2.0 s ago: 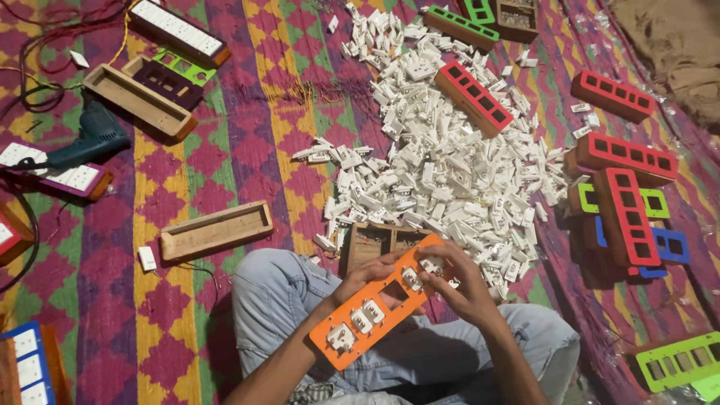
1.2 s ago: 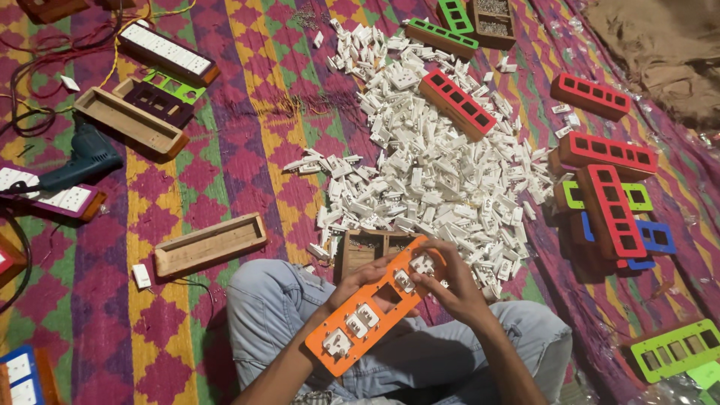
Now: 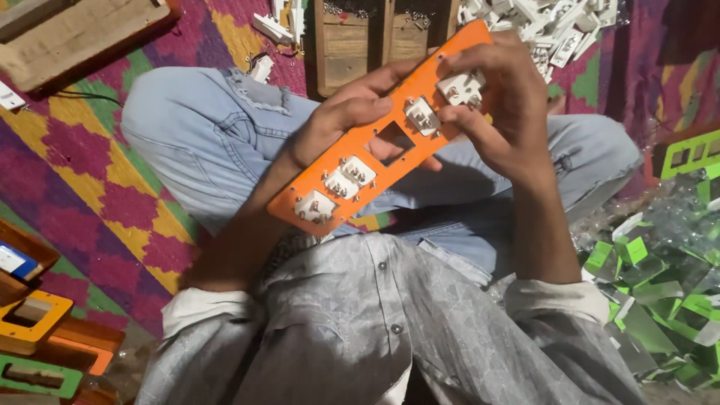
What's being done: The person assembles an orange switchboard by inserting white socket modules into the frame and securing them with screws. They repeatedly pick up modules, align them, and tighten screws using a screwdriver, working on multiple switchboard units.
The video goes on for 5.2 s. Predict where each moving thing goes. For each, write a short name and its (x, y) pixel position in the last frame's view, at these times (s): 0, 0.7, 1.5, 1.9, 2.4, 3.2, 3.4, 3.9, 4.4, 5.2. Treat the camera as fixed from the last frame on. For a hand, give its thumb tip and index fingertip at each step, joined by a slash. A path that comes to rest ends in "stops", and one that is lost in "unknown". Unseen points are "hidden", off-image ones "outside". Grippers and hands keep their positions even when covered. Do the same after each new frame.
orange switchboard plate with white modules: (386, 133) (386, 194) (364, 161) (361, 168) (357, 173) (355, 172) (355, 168) (346, 170) (342, 174) (357, 189)
left hand: (383, 105)/(431, 74) (369, 174)/(432, 165) (321, 127)/(401, 132) (315, 132)/(398, 127) (311, 141)/(382, 136) (310, 166)/(352, 130) (311, 156)/(342, 135) (308, 159)/(326, 131) (309, 163)/(319, 127) (324, 169)/(335, 146)
right hand: (432, 111)/(458, 63) (446, 144)/(527, 85) (406, 175)/(418, 139) (399, 179)/(415, 149) (396, 177)/(419, 148) (389, 181)/(423, 144) (388, 173)/(413, 138) (380, 180)/(389, 148) (371, 183)/(360, 152) (353, 197)/(348, 156)

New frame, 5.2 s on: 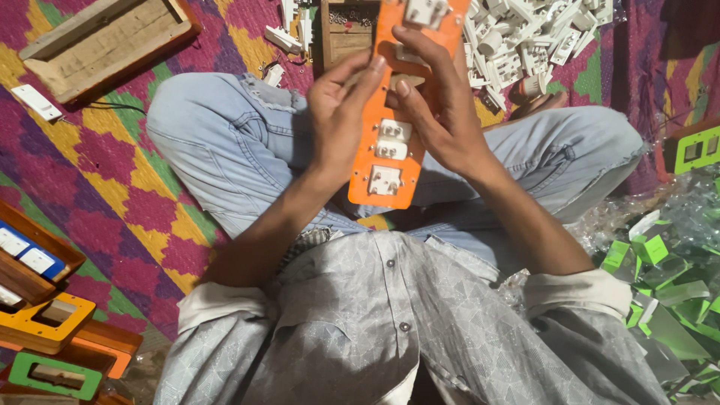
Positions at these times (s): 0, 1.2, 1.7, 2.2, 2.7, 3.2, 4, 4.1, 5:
orange switchboard plate with white modules: (405, 81) (389, 115) (387, 118) (385, 117) (377, 114) (342, 97) (344, 75) stops
left hand: (377, 64)/(385, 48) (372, 95)/(380, 80) (371, 96)/(378, 83) (368, 95)/(376, 90) (355, 92)/(364, 100) (304, 73)/(320, 89) (315, 62)/(356, 90) (313, 64)/(354, 96) (317, 63)/(349, 91)
right hand: (402, 87)/(402, 39) (383, 111)/(399, 82) (381, 110)/(397, 81) (388, 117)/(402, 77) (391, 113)/(411, 80) (363, 137)/(360, 99) (373, 115)/(385, 89) (372, 116)/(382, 91) (373, 111)/(370, 93)

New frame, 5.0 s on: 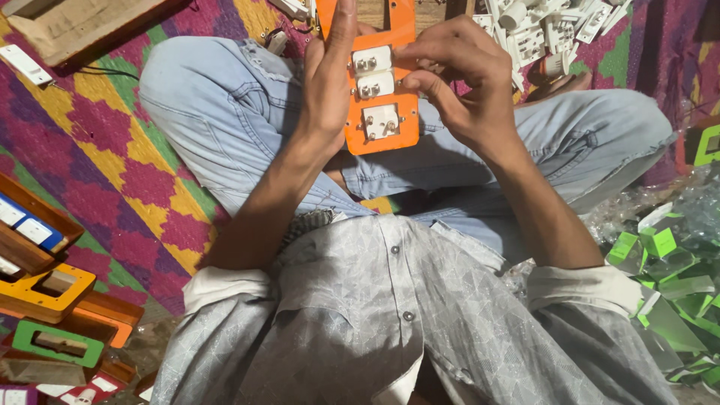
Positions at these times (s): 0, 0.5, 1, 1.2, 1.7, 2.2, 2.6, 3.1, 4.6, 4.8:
orange switchboard plate with white modules: (369, 20) (364, 26) (422, 5) outside (449, 6) (459, 10) (457, 12) outside (469, 8) (471, 8)
left hand: (339, 9)/(373, 50) (336, 12)/(371, 53) (384, 26)/(410, 26) (383, 31)/(398, 15) (384, 36)/(399, 20) (388, 38)/(405, 30) (384, 38)/(401, 32) (379, 33)/(401, 27) (377, 29)/(388, 20) (378, 31)/(387, 25)
right hand: (403, 76)/(402, 52) (398, 81)/(400, 62) (465, 29)/(483, 17) (454, 31)/(472, 23) (437, 65)/(429, 11) (436, 68)/(433, 25) (433, 72)/(435, 26) (459, 59)/(470, 19) (449, 81)/(413, 17) (448, 84)/(415, 26)

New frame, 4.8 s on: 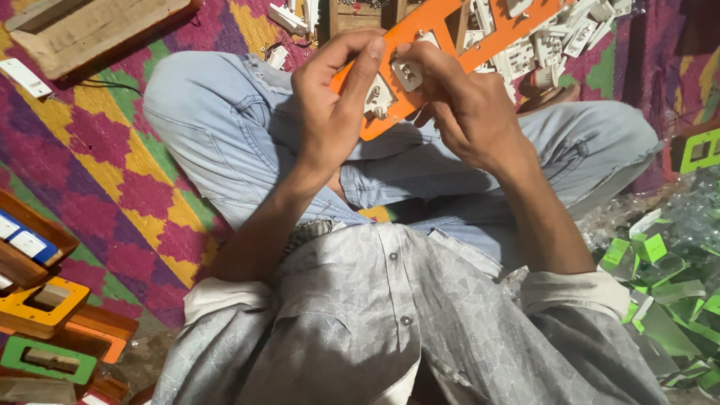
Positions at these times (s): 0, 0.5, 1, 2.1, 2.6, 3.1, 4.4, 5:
orange switchboard plate with white modules: (461, 29) (451, 14) (451, 14) (378, 12) (398, 15) (383, 13) (379, 12) (383, 16)
left hand: (376, 50)/(384, 44) (390, 53)/(400, 44) (389, 54)/(398, 50) (354, 45)/(344, 16) (399, 62)/(369, 18) (403, 72)/(359, 11) (401, 77)/(360, 16) (398, 72)/(364, 21)
right hand: (441, 97)/(410, 45) (452, 66)/(464, 35) (457, 74)/(454, 64) (392, 101)/(413, 45) (433, 78)/(469, 43) (430, 83)/(445, 47) (426, 82)/(441, 79) (429, 76)/(452, 51)

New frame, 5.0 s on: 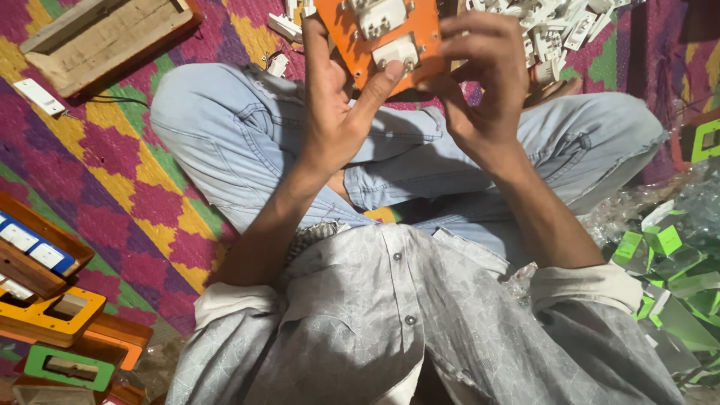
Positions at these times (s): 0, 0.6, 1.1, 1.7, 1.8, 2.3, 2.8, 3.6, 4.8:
orange switchboard plate with white modules: (377, 13) (435, 10) (458, 12) (475, 10) (474, 11) (483, 13) (478, 12) stops
left hand: (395, 68)/(359, 19) (397, 75)/(387, 31) (390, 73)/(384, 41) (395, 74)/(394, 42) stops
right hand: (427, 71)/(448, 44) (407, 101)/(445, 29) (396, 105)/(427, 41) (397, 103)/(428, 47) (395, 105)/(425, 50) (398, 103)/(430, 60) (396, 107)/(428, 60) (399, 112)/(413, 59) (397, 111)/(413, 59)

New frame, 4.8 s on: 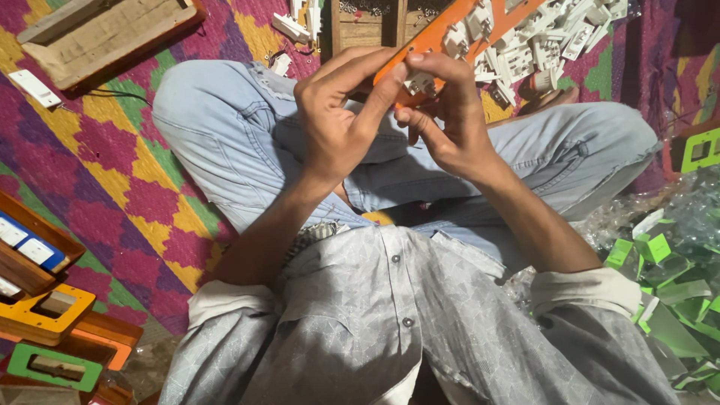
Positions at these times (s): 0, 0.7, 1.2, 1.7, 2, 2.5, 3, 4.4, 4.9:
orange switchboard plate with white modules: (481, 18) (478, 15) (482, 18) (478, 19) (479, 17) (479, 22) (474, 17) (181, 49) (220, 22)
left hand: (398, 73)/(398, 49) (394, 70)/(396, 49) (400, 75)/(400, 55) (402, 75)/(399, 52) (398, 73)/(397, 55) (394, 74)/(393, 67) (388, 69)/(379, 73) (146, 43)/outside (203, 77)/(183, 29)
right hand: (401, 114)/(420, 64) (398, 113)/(417, 63) (401, 113)/(436, 66) (402, 109)/(432, 71) (400, 112)/(445, 62) (402, 114)/(438, 69) (397, 117)/(425, 69) (422, 113)/(415, 94) (415, 85)/(413, 16)

